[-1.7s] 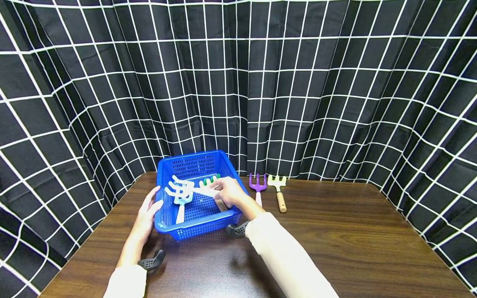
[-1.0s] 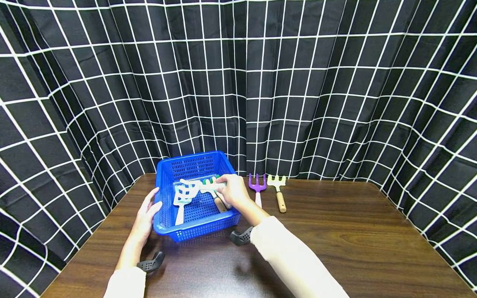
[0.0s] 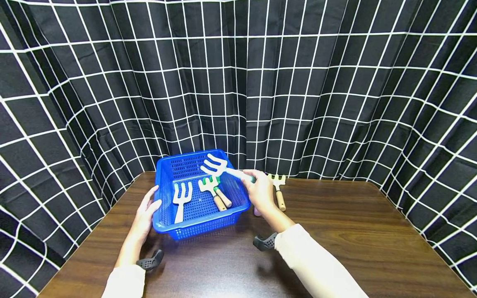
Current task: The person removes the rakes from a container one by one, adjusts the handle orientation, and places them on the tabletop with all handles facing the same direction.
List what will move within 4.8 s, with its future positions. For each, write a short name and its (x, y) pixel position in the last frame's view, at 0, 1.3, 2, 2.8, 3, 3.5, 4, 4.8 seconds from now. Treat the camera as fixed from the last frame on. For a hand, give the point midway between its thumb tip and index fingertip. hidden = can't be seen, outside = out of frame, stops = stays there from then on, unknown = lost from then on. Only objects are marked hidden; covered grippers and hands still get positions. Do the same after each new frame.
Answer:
light blue hand rake: (228, 171) (278, 173) (297, 182) (306, 191) (309, 193) (315, 194) (310, 197) (303, 197)
right hand: (247, 175) (298, 179) (316, 188) (327, 196) (330, 198) (336, 200) (325, 209) (311, 211)

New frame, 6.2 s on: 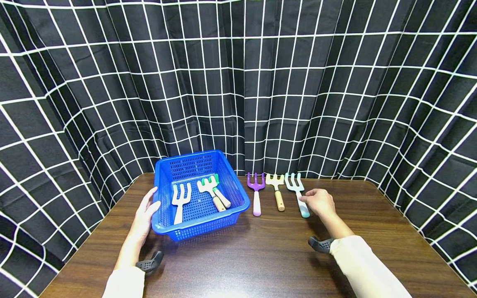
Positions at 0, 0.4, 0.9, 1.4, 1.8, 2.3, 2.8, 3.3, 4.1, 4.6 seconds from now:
right hand: (309, 198) (300, 187) (277, 175) (252, 175) (234, 180) (220, 184) (214, 194) (210, 203) stops

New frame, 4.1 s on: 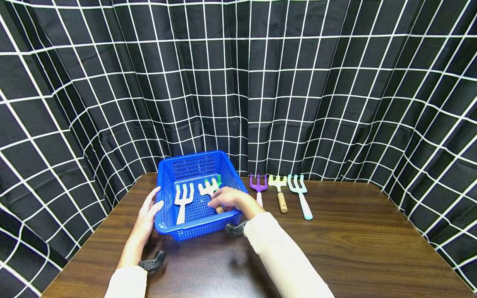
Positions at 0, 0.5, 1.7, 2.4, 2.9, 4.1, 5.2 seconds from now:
pale yellow-green rake with wooden handle: (213, 197) (213, 197) (214, 194) (213, 193) (209, 199) (218, 172) (256, 165)
right hand: (214, 204) (215, 204) (219, 199) (217, 194) (220, 206) (224, 180) (262, 174)

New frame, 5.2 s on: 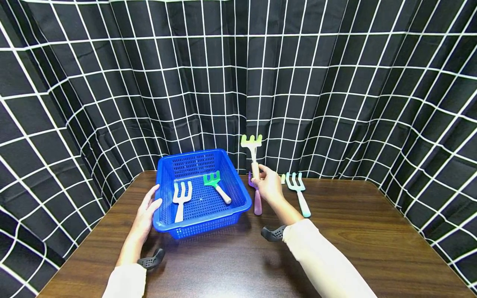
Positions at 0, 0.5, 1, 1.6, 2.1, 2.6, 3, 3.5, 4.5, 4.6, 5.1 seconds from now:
pale yellow-green rake with wooden handle: (255, 163) (272, 173) (289, 179) (309, 186) (319, 191) (321, 193) stops
right hand: (261, 172) (279, 182) (296, 190) (317, 198) (327, 204) (330, 205) (332, 206) (334, 206) (330, 191) (327, 187) (304, 179)

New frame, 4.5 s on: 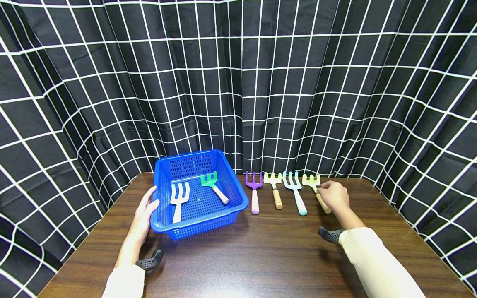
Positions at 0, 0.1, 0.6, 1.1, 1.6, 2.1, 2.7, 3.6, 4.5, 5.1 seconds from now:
right hand: (325, 189) (322, 185) (299, 177) (277, 180) (258, 183) (244, 180) (224, 177) (213, 189) (210, 202) (209, 201)

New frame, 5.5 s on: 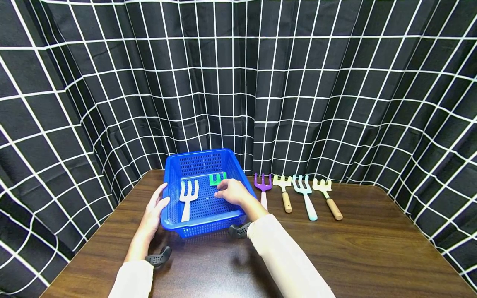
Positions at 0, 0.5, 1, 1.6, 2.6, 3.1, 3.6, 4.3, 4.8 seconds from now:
green rake with wooden handle: (221, 190) (221, 195) (221, 196) (221, 195) (223, 189) (221, 192) (225, 190) (245, 184) (259, 174)
right hand: (221, 192) (223, 190) (220, 199) (218, 207) (224, 185) (225, 182) (234, 180) (260, 176) (278, 170)

